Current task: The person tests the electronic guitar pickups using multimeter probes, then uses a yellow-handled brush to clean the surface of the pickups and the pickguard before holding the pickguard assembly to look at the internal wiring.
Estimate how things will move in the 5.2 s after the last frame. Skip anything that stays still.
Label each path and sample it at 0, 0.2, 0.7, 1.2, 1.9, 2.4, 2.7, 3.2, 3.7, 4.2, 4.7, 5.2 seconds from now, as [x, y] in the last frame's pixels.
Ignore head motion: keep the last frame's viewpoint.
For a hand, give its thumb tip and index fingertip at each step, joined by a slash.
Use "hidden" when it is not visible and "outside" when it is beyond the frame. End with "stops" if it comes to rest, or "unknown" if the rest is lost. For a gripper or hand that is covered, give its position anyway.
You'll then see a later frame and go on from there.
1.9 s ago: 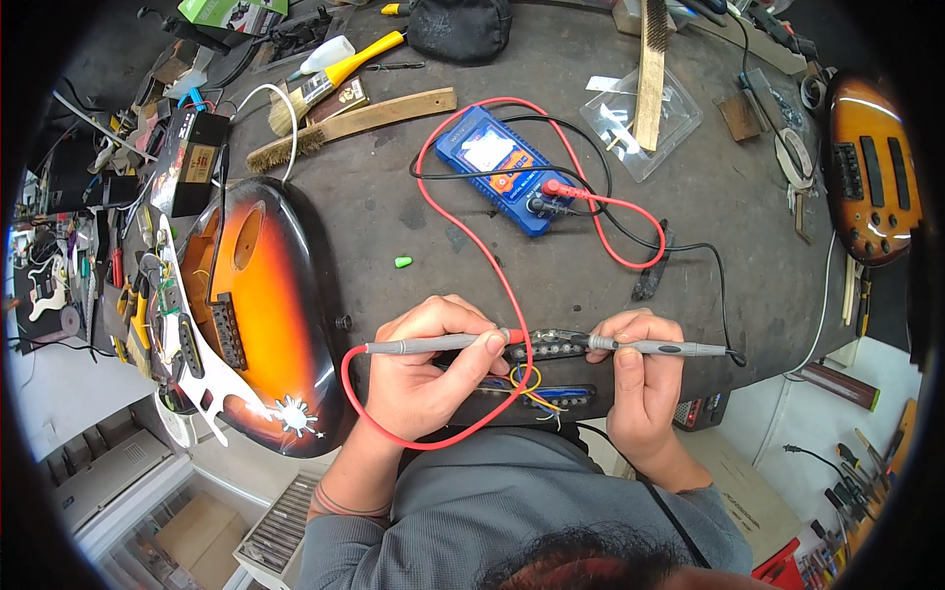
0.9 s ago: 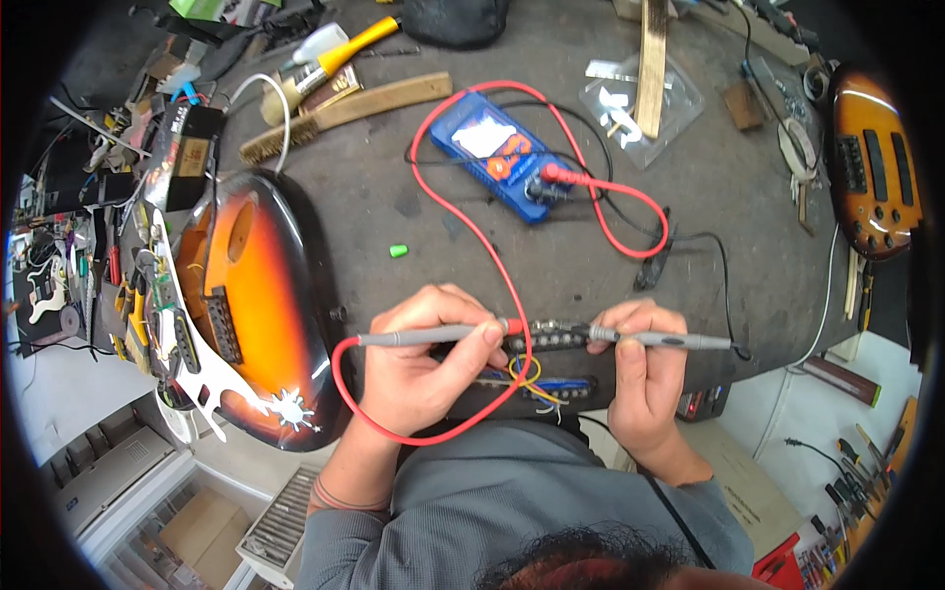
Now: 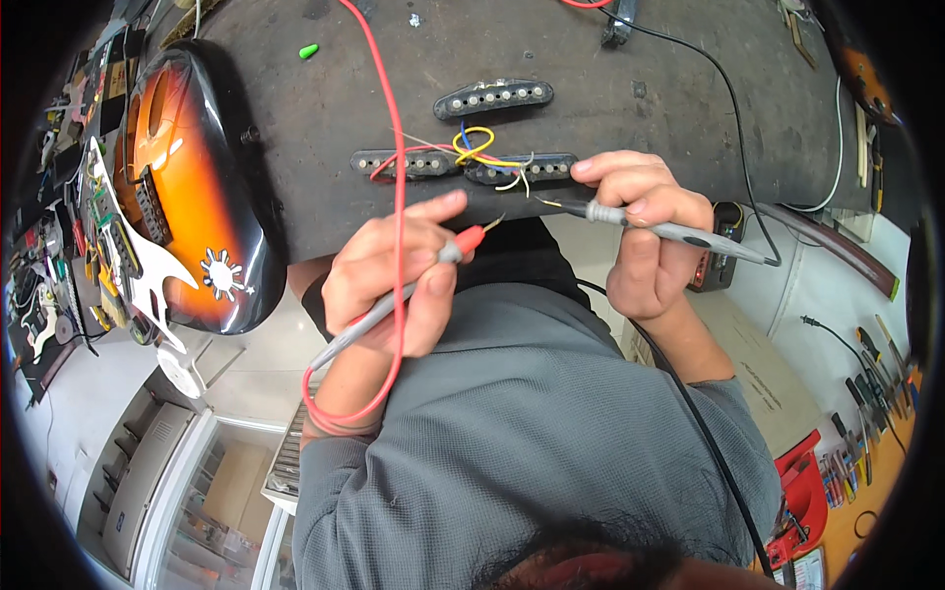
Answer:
grey multimeter probe with red tip: [396, 298] [409, 282] [415, 261] [416, 260] [432, 274] [438, 273] [438, 274] [439, 275] [440, 275] [442, 277] [276, 261] [303, 243]
grey multimeter probe with black tip: [664, 230] [652, 236] [654, 228] [654, 227] [645, 242] [644, 239] [645, 240] [645, 241] [644, 242] [643, 244] [600, 260] [520, 235]
black guitar pickup with blue wire: [523, 168] [523, 170] [523, 166] [525, 167] [523, 179] [526, 178] [526, 178] [527, 178] [527, 178] [527, 182] [481, 178] hidden
left hand: [442, 255]/[417, 248] [458, 235]/[439, 224] [467, 216]/[454, 215] [475, 209]/[453, 219] [484, 224]/[460, 234] [491, 226]/[465, 230] [490, 226]/[465, 231] [490, 227]/[465, 231] [491, 225]/[465, 232] [490, 228]/[467, 236] [311, 215]/[298, 224] [346, 195]/[335, 208]
right hand: [628, 231]/[635, 206] [608, 227]/[621, 210] [608, 215]/[619, 198] [605, 211]/[618, 196] [596, 229]/[608, 218] stops

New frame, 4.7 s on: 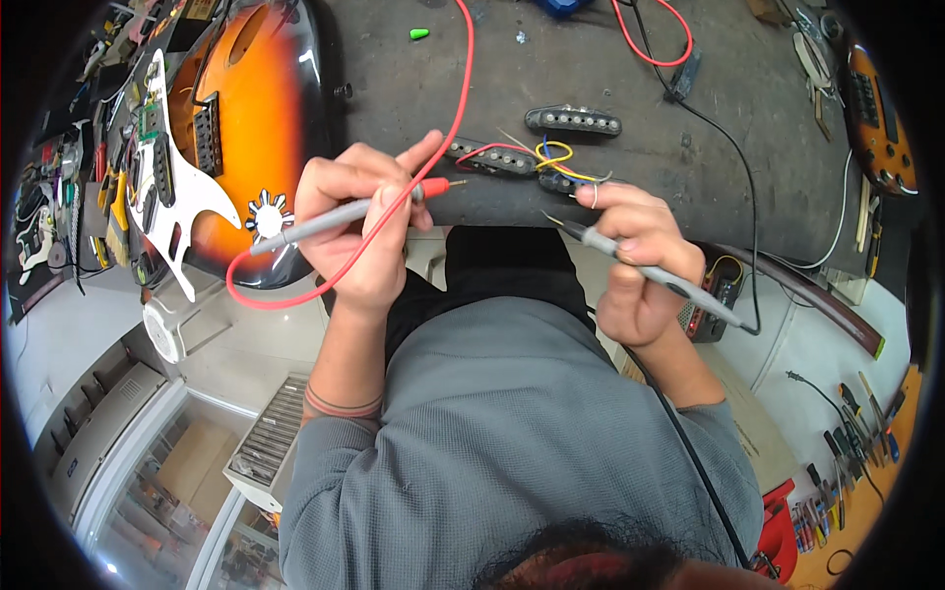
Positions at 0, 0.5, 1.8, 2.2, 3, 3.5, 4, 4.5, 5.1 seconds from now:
grey multimeter probe with red tip: [349, 214] [387, 199] [383, 200] [380, 208] [386, 210] [387, 210] [393, 217] [395, 217] [601, 110]
grey multimeter probe with black tip: [650, 270] [585, 240] [585, 229] [575, 232] [584, 226] [582, 226] [575, 229] [578, 229] [701, 153]
left hand: [398, 179]/[382, 185] [433, 171]/[419, 180] [434, 166]/[415, 177] [433, 171]/[414, 181] [433, 170]/[417, 181] [436, 170]/[418, 180] [436, 177]/[421, 189] [439, 175]/[423, 187] [545, 170]/[516, 162]
right hand: [613, 255]/[630, 235] [530, 223]/[549, 203] [528, 213]/[543, 192] [528, 214]/[539, 195] [531, 213]/[543, 193] [531, 212]/[542, 192] [532, 217]/[541, 198] [533, 217]/[542, 198] [657, 176]/[626, 185]

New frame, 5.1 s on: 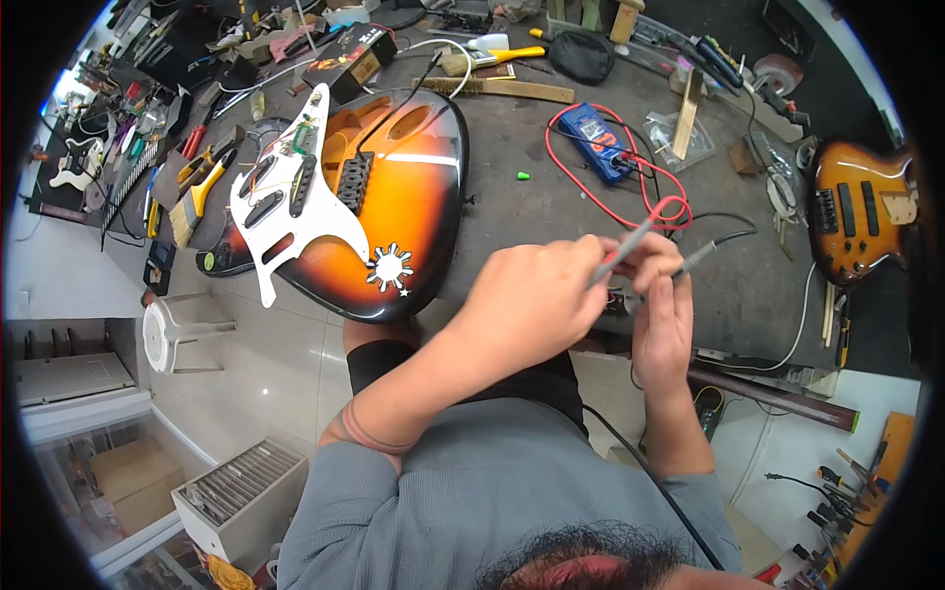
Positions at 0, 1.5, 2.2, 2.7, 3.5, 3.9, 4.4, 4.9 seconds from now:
grey multimeter probe with red tip: [620, 251] hidden [755, 227] stops
grey multimeter probe with black tip: [682, 265] [776, 178] hidden hidden hidden hidden hidden hidden
wide paintbrush with yellow and black handle: [198, 192] [198, 192] [198, 192] [215, 179] [120, 178] [637, 337] [599, 330] [599, 318]
left hand: [593, 277]/[575, 270] [448, 372]/[446, 350] [205, 281]/[205, 264] [212, 193]/[207, 174] [101, 174]/[113, 156] [607, 359]/[619, 338] [598, 351]/[619, 349] [590, 325]/[592, 321]
right hand: [658, 279]/[639, 287] [777, 193]/[781, 167] [463, 356]/[456, 350] [466, 396]/[469, 393] [608, 341]/[612, 319] [620, 305]/[633, 289] [618, 312]/[629, 300] [616, 312]/[630, 295]

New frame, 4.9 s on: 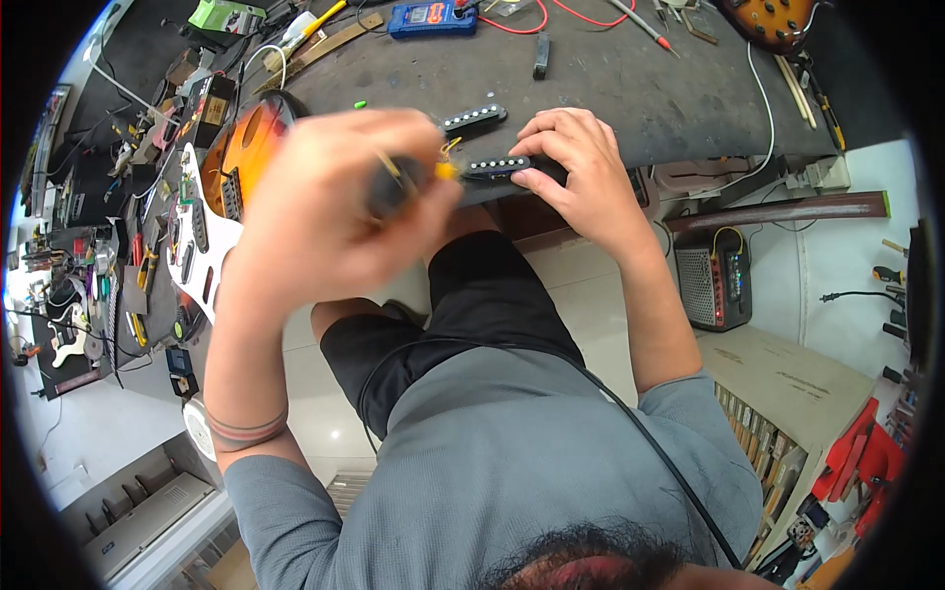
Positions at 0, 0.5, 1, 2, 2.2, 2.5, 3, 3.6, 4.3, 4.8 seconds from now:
wide paintbrush with yellow and black handle: [425, 174] [375, 90] [427, 92] [424, 107] [318, 58] [367, 66] [409, 84] [463, 91] [450, 72] [397, 42]
black guitar pickup with yellow wire: [472, 119] [477, 118] [513, 116] [480, 111] [473, 111] [462, 118] [508, 115] [505, 114] [501, 112] [466, 119]
left hand: [415, 187]/[404, 180] [415, 66]/[397, 63] [444, 95]/[423, 81] [401, 126]/[408, 104] [330, 77]/[325, 67] [403, 66]/[394, 42] [425, 106]/[434, 66] [442, 112]/[458, 78] [420, 99]/[437, 68] [417, 71]/[428, 40]
right hand: [523, 175]/[527, 151] [503, 128]/[505, 107] [507, 127]/[512, 111] [500, 117]/[516, 105] [500, 116]/[509, 102] [501, 119]/[505, 103] [502, 130]/[512, 84] [498, 128]/[510, 50] stops

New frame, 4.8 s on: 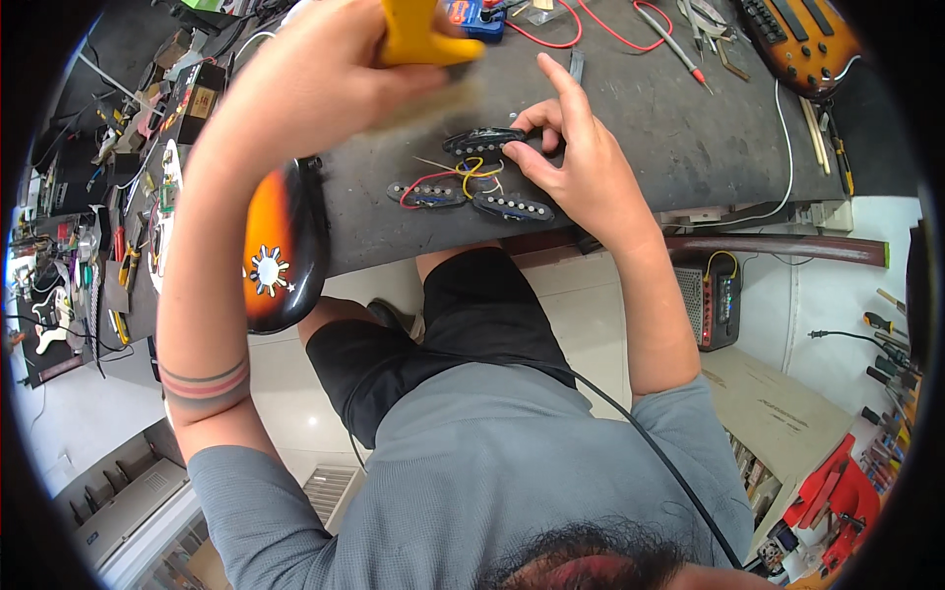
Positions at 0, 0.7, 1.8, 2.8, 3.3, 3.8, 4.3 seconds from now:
wide paintbrush with yellow and black handle: [416, 44] [318, 61] [361, 177] [362, 199] [396, 175] [386, 257] [330, 136]
left hand: [440, 85]/[455, 48] [363, 30]/[359, 2] [384, 168]/[419, 133] [399, 202]/[438, 166] [381, 169]/[424, 137] [411, 214]/[451, 183] [345, 150]/[380, 111]
right hand: [514, 153]/[543, 63] [488, 147]/[496, 124] [497, 114]/[469, 121] [483, 100]/[463, 118] [478, 104]/[466, 134] [474, 92]/[470, 131] [477, 93]/[471, 137]

